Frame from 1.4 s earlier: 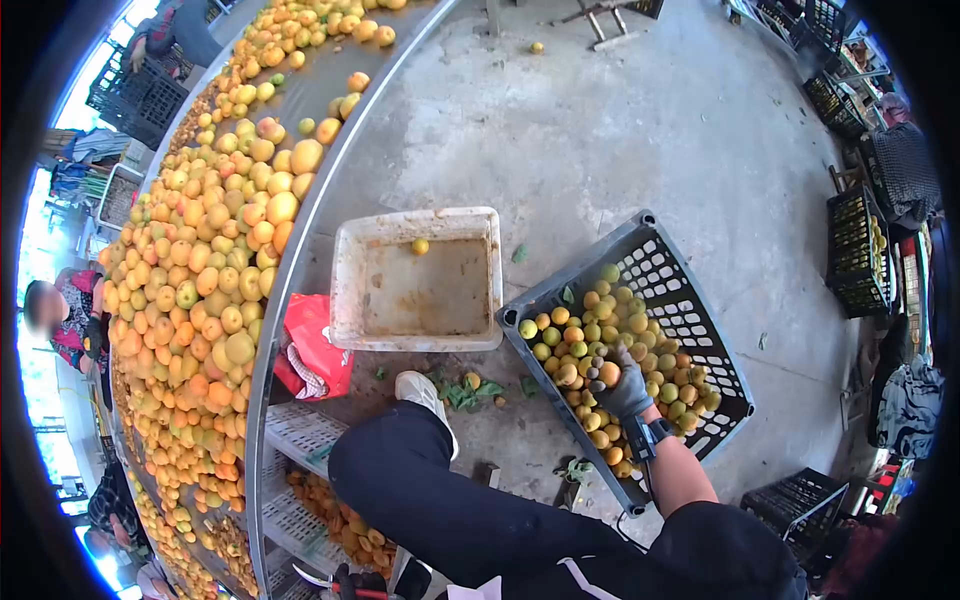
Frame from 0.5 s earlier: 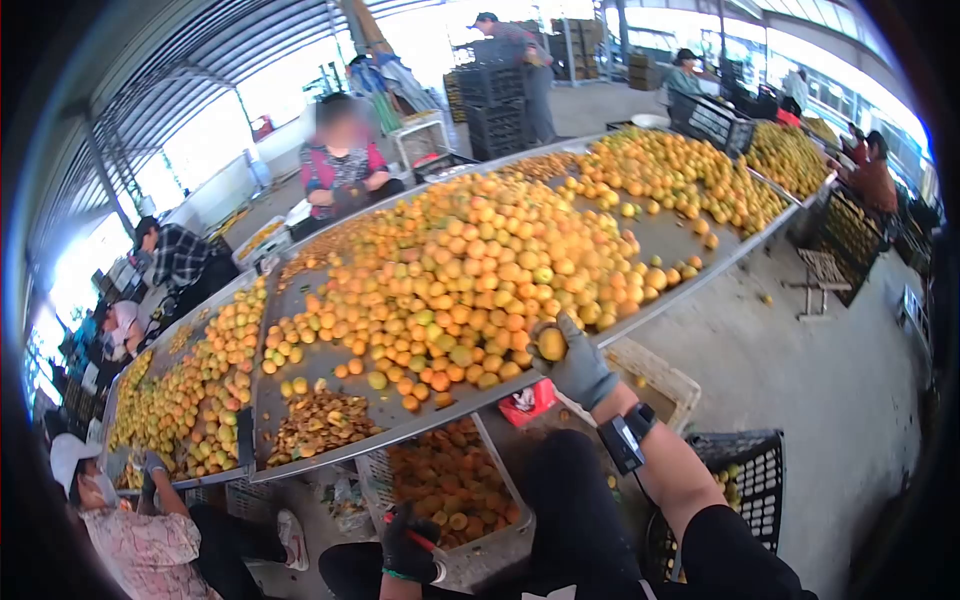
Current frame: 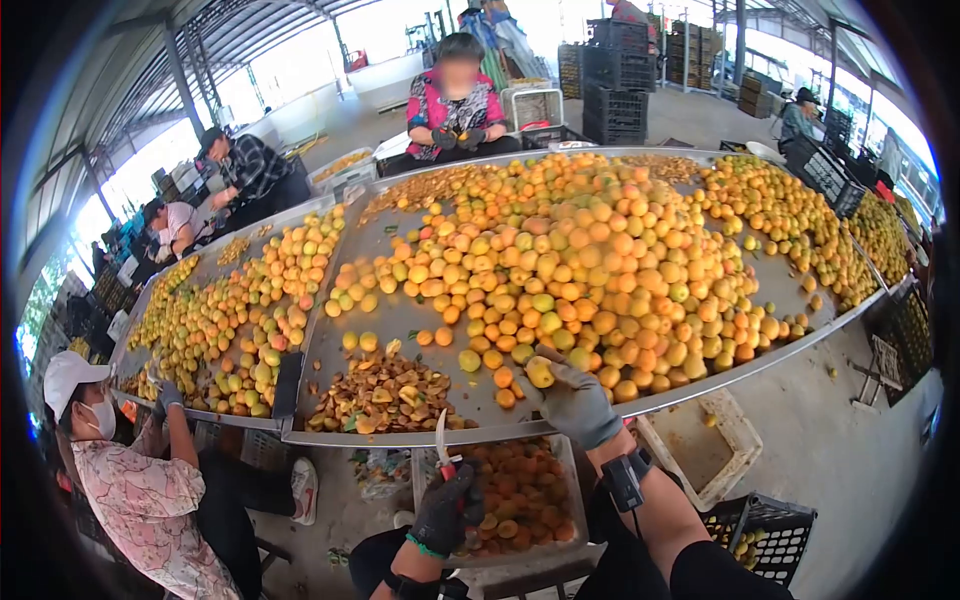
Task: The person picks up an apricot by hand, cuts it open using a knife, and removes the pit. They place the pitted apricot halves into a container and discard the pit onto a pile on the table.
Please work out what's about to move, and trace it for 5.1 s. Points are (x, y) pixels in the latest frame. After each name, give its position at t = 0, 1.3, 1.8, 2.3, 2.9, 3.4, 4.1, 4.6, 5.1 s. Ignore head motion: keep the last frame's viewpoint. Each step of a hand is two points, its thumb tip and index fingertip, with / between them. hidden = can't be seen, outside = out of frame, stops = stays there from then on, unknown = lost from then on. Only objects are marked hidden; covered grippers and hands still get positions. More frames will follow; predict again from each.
red-handled curved knife: (446, 462) (457, 413) (465, 421) (464, 423) (452, 415) (437, 421) (450, 427) (461, 423) (473, 434)
yellow-orange apricot: (540, 371) (496, 407) (484, 407) (484, 409) (613, 463) (707, 493) (513, 435) (479, 416) (486, 424)
greenish apricot: (578, 358) (578, 358) (578, 358) (578, 358) (576, 357) (699, 470) hidden hidden hidden
left hand: (465, 474)/(475, 463) (465, 432)/(471, 426) (476, 442)/(472, 435) (483, 442)/(467, 429) (457, 431)/(458, 430) (449, 438)/(449, 435) (457, 442)/(457, 440) (469, 442)/(462, 431) (478, 450)/(475, 441)
right hand: (565, 358)/(544, 351) (502, 386)/(489, 391) (481, 406)/(478, 401) (474, 408)/(474, 402) (575, 368)/(580, 338) (693, 496)/(698, 482) (526, 411)/(505, 421) (489, 392)/(475, 397) (492, 402)/(485, 403)

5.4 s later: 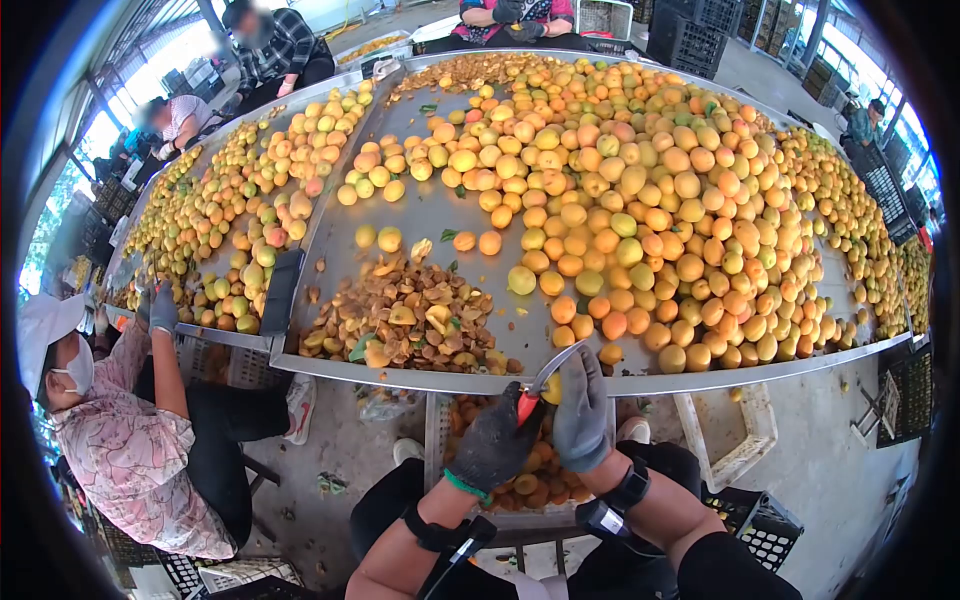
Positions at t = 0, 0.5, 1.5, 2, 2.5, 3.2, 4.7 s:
red-handled curved knife: (531, 396) (534, 376) (503, 377) (439, 352) (490, 387) (510, 395) (504, 392)
yellow-orange apricot: (552, 388) (565, 358) (547, 352) (536, 349) (557, 342) (566, 352) (530, 356)
left hand: (538, 417)/(520, 387) (549, 412)/(518, 374) (527, 398)/(525, 379) (456, 377)/(456, 366) (504, 410)/(485, 382) (521, 414)/(501, 388) (523, 415)/(494, 376)
right hand: (568, 359)/(555, 349) (577, 336)/(555, 327) (526, 361)/(523, 341) (551, 326)/(525, 336) (580, 333)/(550, 318) (556, 380)/(552, 332) (524, 367)/(513, 338)

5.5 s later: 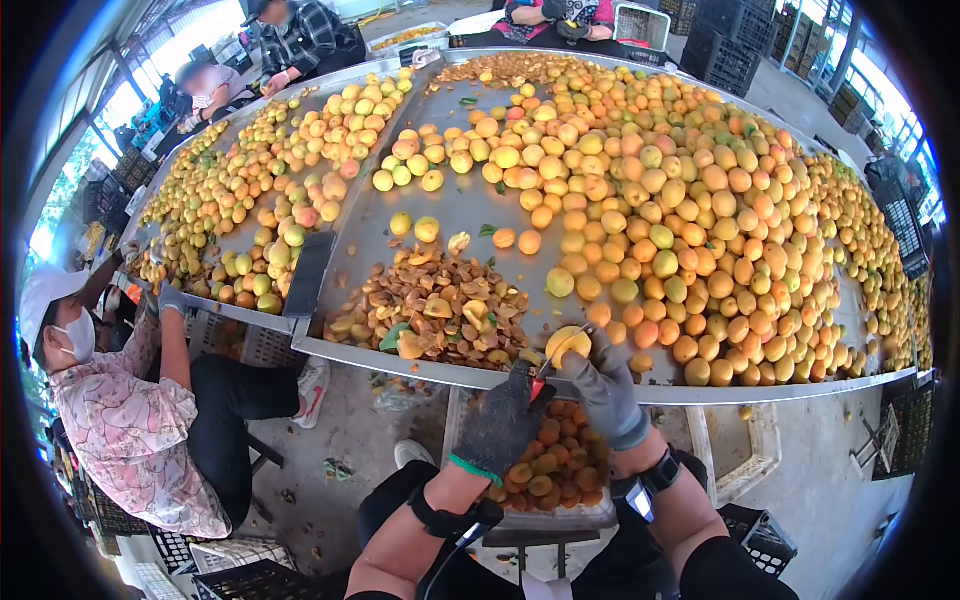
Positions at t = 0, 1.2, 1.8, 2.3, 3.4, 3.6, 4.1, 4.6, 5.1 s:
red-handled curved knife: (538, 382) (503, 368) (534, 376) (546, 372) (487, 344) (475, 342) (470, 345) (461, 347) (530, 376)
yellow-orange apricot: (569, 348) (564, 330) (570, 344) (574, 343) (587, 357) (603, 347) (595, 357) (586, 367) (577, 376)
apricot half: hidden hidden hidden hidden (552, 328) (576, 334) (555, 347) (537, 476) hidden
left hand: (550, 395)/(526, 376) (519, 385)/(500, 357) (534, 385)/(518, 356) (541, 386)/(529, 354) (520, 363)/(515, 360) (512, 361)/(506, 357) (504, 358)/(497, 362) (495, 365)/(490, 362) (552, 414)/(531, 385)
right hand: (574, 352)/(556, 331) (561, 344)/(556, 325) (562, 355)/(558, 330) (568, 350)/(561, 325) (581, 329)/(578, 322) (605, 323)/(596, 315) (560, 353)/(555, 328) (540, 431)/(530, 419) (564, 361)/(554, 358)

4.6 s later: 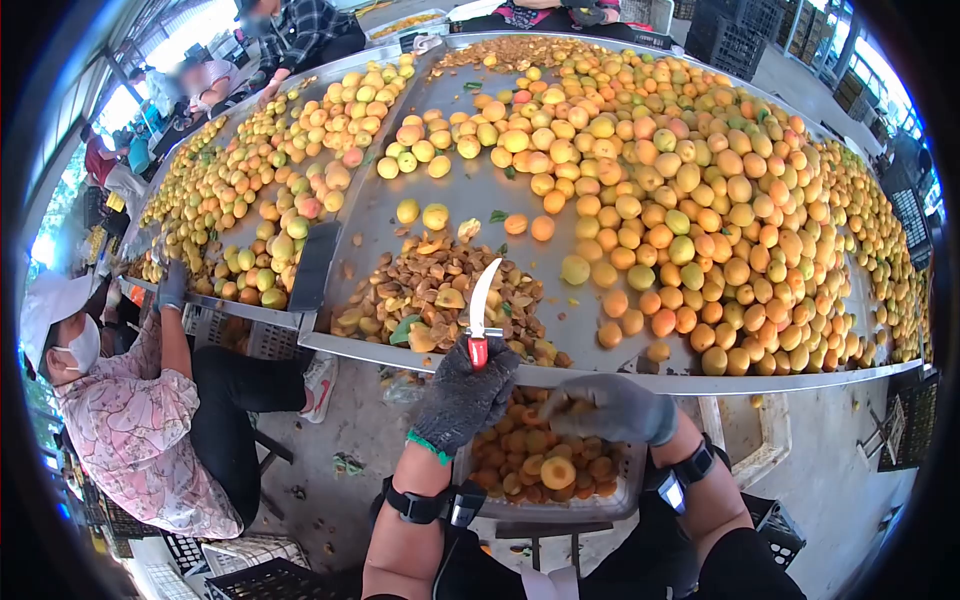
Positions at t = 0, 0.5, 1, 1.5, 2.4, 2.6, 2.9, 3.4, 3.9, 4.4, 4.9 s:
red-handled curved knife: (477, 339) (548, 368) (485, 342) (448, 330) (431, 337) (436, 343) (422, 348) (441, 357) (441, 348) (448, 339) (367, 338)
yellow-orange apricot: (607, 357) (598, 368) (551, 422) (551, 408) (533, 434) (536, 434) (540, 415) (538, 416) (538, 406) (531, 427) (547, 399)
left hand: (513, 357)/(508, 355) (572, 408)/(549, 377) (521, 358)/(517, 357) (458, 337)/(482, 334) (449, 338)/(470, 345) (448, 338)/(474, 335) (436, 333)/(463, 334) (479, 342)/(484, 354) (467, 329)/(487, 344) (481, 323)/(491, 340) (376, 300)/(397, 312)
right hand: (561, 426)/(551, 413) (584, 352)/(573, 348) (549, 402)/(530, 397) (532, 412)/(531, 401) (525, 406)/(508, 412) (519, 415)/(506, 422) (540, 393)/(520, 399) (539, 397)/(524, 387) (537, 397)/(534, 375) (523, 400)/(510, 401) (544, 379)/(522, 382)

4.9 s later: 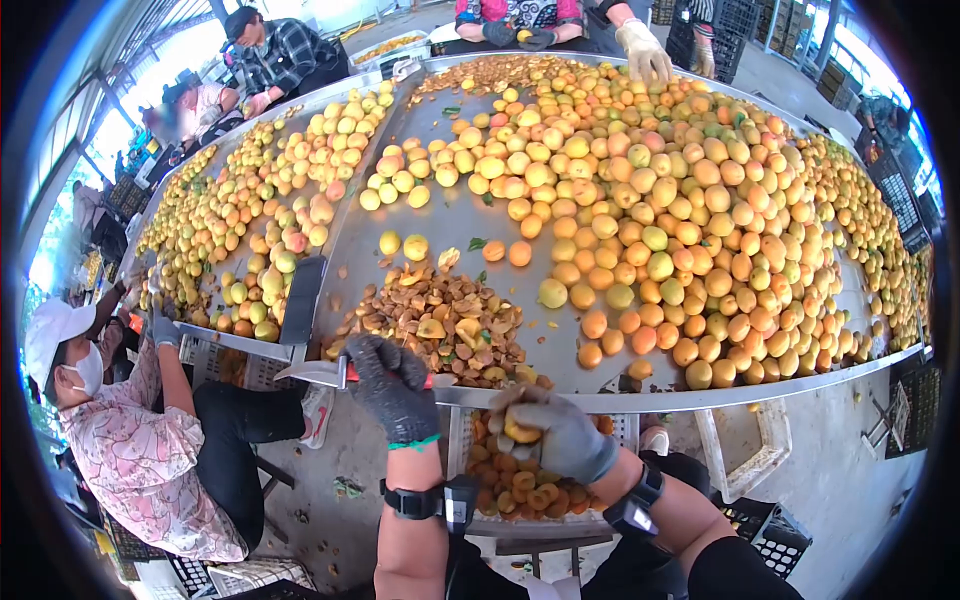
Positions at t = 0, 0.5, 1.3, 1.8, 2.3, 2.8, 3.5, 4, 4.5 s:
red-handled curved knife: (348, 374) (379, 375) (435, 382) (447, 357) (473, 359) (476, 352) (481, 358) (474, 354) (363, 345)
left hand: (355, 338)/(375, 348) (398, 352)/(409, 364) (464, 368)/(464, 384) (499, 370)/(483, 369) (489, 351)/(495, 370) (496, 341)/(502, 358) (502, 349)/(513, 349) (503, 344)/(500, 356) (386, 329)/(395, 341)
right hand: (518, 406)/(498, 409) (606, 334)/(614, 307) (679, 284)/(716, 224) (628, 246)/(659, 176) (568, 194)/(595, 146) (561, 249)/(572, 187) (527, 211)/(533, 164) (530, 206)/(533, 191) (526, 276)/(524, 266)

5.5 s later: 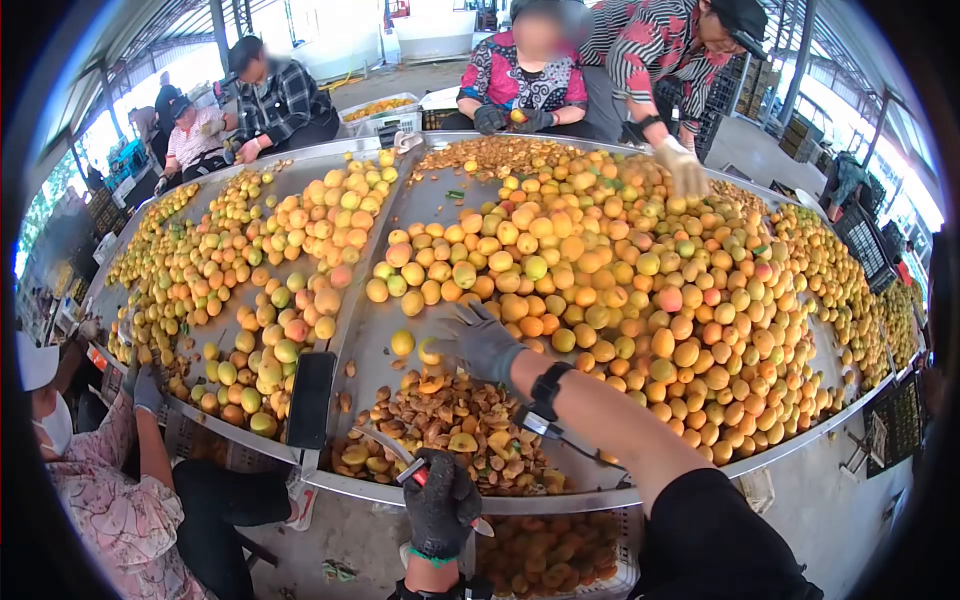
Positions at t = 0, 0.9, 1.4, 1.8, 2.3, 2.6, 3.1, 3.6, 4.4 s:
red-handled curved knife: (415, 471) (447, 464) (497, 465) (504, 476) (528, 498) (527, 508) (543, 515) (539, 500) (395, 519)
left hand: (446, 463)/(442, 464) (479, 457)/(475, 459) (527, 461)/(522, 463) (539, 473)/(533, 478) (556, 498)/(552, 491) (562, 508)/(557, 505) (575, 515)/(571, 513) (567, 498)/(562, 499) (403, 506)/(425, 512)
right hand: (455, 351)/(441, 339) (504, 326)/(499, 306) (581, 341)/(585, 312) (615, 437)/(606, 404) (602, 425)/(603, 398) (644, 468)/(647, 434) (616, 481)/(612, 460) (618, 464)/(613, 446) (583, 453)/(577, 436)

